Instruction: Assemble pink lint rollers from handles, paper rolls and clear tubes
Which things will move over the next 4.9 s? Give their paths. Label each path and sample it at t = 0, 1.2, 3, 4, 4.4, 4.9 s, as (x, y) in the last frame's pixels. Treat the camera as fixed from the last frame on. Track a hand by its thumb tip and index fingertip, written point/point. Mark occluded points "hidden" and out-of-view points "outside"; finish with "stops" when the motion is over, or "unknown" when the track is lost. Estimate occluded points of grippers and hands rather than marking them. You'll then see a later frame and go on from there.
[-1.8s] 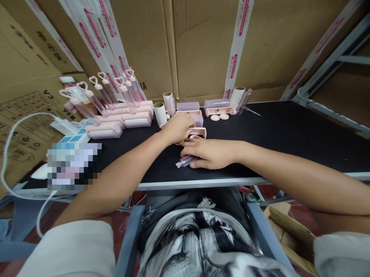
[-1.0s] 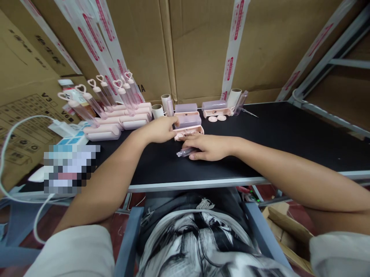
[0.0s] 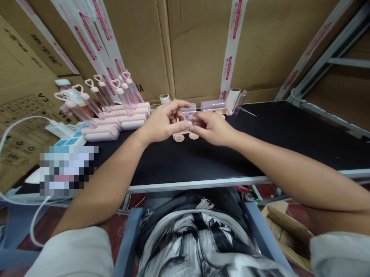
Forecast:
clear pink handle tube: (191, 119) (166, 125) (164, 119) stops
pink heart-shaped cap: (179, 119) (160, 130) stops
pink roller bracket: (101, 135) (101, 135) hidden hidden (194, 101) (169, 89)
clear pink handle tube: (83, 115) (83, 115) (79, 113) (123, 100) (156, 91) (132, 85)
pink heart-shaped cap: (64, 99) (64, 99) (62, 98) (87, 85) (113, 70) (87, 69)
translucent purple roller cover: hidden hidden hidden hidden (206, 112) (225, 114)
left hand: (192, 124)/(189, 111) (169, 116)/(162, 115) (100, 86)/(85, 74) unknown
right hand: (188, 128)/(198, 128) (194, 128)/(204, 135) (200, 124)/(203, 125) (184, 146)/(178, 129) (202, 115)/(191, 109) (220, 121)/(219, 106)

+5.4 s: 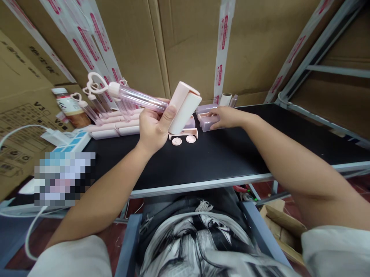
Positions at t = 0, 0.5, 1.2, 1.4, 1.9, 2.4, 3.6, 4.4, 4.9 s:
pink roller bracket: (178, 104) (185, 107) (205, 102) (206, 102) (209, 98) (200, 108) hidden (181, 144) (132, 153)
clear pink handle tube: (143, 100) (155, 104) (185, 109) (188, 111) (190, 110) (185, 121) hidden (163, 156) (117, 158)
pink heart-shaped cap: (102, 85) (124, 94) (152, 120) (159, 125) (170, 135) (176, 153) stops
white paper roll: (186, 113) (191, 117) (217, 100) (217, 100) (221, 96) (211, 105) (191, 135) (198, 112) (206, 109)
pink round end disc: hidden hidden hidden hidden hidden hidden hidden (196, 98) (205, 89)
left hand: (176, 106)/(171, 106) (187, 111)/(180, 110) (175, 115)/(173, 108) (176, 120)/(173, 116) (175, 142)/(172, 136) (178, 159)/(176, 155) (191, 129)/(174, 125) (191, 121)/(165, 120) (149, 137)/(140, 135)
right hand: (211, 129)/(208, 118) (197, 127)/(191, 115) (207, 105)/(209, 102) (207, 106)/(209, 100) (210, 103)/(212, 97) (201, 114)/(202, 104) (180, 149)/(176, 119) (191, 123)/(194, 89) (202, 111)/(202, 83)

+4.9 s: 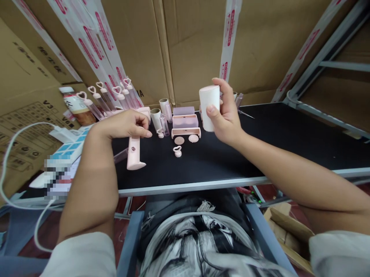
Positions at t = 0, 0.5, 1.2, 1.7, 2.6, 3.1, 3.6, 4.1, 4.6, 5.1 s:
pink roller bracket: (134, 152) (144, 154) (151, 151) stops
clear pink handle tube: (121, 156) (133, 155) hidden hidden (124, 157) stops
white paper roll: (210, 108) (203, 115) (195, 133) (197, 134) (251, 101) (255, 101) (253, 105) (250, 107) (249, 109) (245, 112)
pink round end disc: hidden (208, 152) (208, 152) (208, 152) (208, 152) (208, 152) (208, 152) (208, 152) (223, 150) (238, 140)
pink round end disc: (209, 88) (197, 109) (183, 132) (184, 133) (209, 187) (208, 194) (207, 199) (206, 203) hidden hidden
left hand: (152, 136)/(143, 133) (156, 144)/(153, 140) (187, 135)/(188, 125) (185, 136)/(187, 130) (190, 142)/(201, 146) (209, 208)/(211, 210) (196, 195)/(198, 195) (207, 211)/(208, 206) (224, 152)/(218, 146) (241, 141)/(233, 138)
right hand: (205, 110)/(205, 82) (198, 115)/(198, 93) (191, 146)/(184, 122) (194, 146)/(185, 125) (243, 105)/(258, 90) (248, 100)/(262, 90) (248, 103)/(260, 92) (245, 107)/(255, 96) (242, 103)/(250, 102) (238, 106)/(244, 105)

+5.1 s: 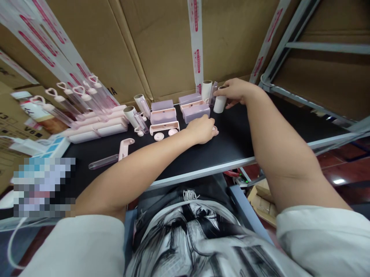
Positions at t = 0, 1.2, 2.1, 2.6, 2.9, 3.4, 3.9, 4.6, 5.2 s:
pink roller bracket: (124, 148) (164, 111) (193, 102) (193, 126) (190, 125) (197, 123) stops
clear pink handle tube: (103, 162) (153, 118) (150, 103) (148, 118) (145, 107) (154, 126) (179, 138) (196, 106) (200, 112)
pink heart-shaped cap: (156, 148) (156, 148) (156, 148) (156, 148) (156, 148) (156, 148) (182, 146) (192, 123) hidden
pink round end disc: (214, 130) (207, 129) stops
left hand: (218, 131)/(212, 128) (161, 128)/(155, 116) (162, 102)/(146, 114) (161, 122)/(150, 127) (149, 111)/(148, 113) (161, 135)/(149, 137) (180, 146)/(170, 147) (200, 108)/(197, 102) (204, 121)/(198, 114)
right hand: (214, 97)/(219, 95) (175, 104)/(166, 108) (197, 103)/(204, 99) (199, 124)/(202, 124) (202, 137)/(196, 123) (199, 151)/(195, 134) (191, 148)/(185, 129) (211, 123)/(208, 122) (211, 119)/(209, 116)

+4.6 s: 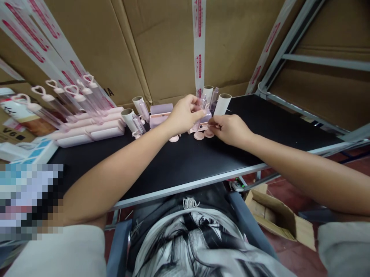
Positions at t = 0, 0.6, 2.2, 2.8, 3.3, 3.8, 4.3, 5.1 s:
clear pink handle tube: (140, 125) (140, 125) (140, 125) (140, 125) (140, 125) (142, 130) (163, 143) (167, 135)
clear pink handle tube: (199, 112) (202, 117) hidden (200, 121) stops
left hand: (203, 113)/(200, 107) (206, 126)/(199, 119) unknown
right hand: (212, 128)/(209, 127) (213, 125)/(210, 121) (183, 119)/(168, 120) (167, 142)/(161, 147) (166, 144)/(161, 147) (169, 132)/(162, 133) (162, 136)/(158, 131) (157, 138)/(167, 132)

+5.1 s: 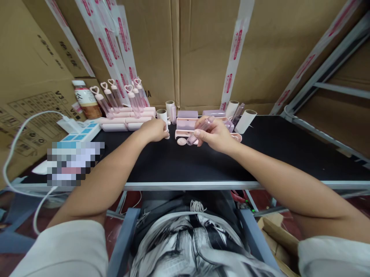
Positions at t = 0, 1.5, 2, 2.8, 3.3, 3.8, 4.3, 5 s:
clear pink handle tube: (199, 132) (197, 141) (198, 141) (198, 145) (198, 152) (196, 151) (197, 150) (168, 127)
pink heart-shaped cap: (167, 135) (183, 139) (187, 137) (191, 145) (191, 151) (190, 149) (190, 148) (160, 110)
left hand: (168, 135)/(163, 135) (190, 143)/(179, 141) (192, 140)/(181, 139) (194, 147)/(184, 152) (195, 154)/(182, 157) (193, 152)/(182, 155) (193, 150)/(182, 152) (168, 97)/(158, 105)
right hand: (192, 132)/(197, 131) (193, 147)/(184, 135) (191, 147)/(187, 140) (191, 152)/(193, 145) (192, 159)/(200, 157) (190, 157)/(196, 156) (191, 156)/(196, 155) (192, 130)/(193, 134)

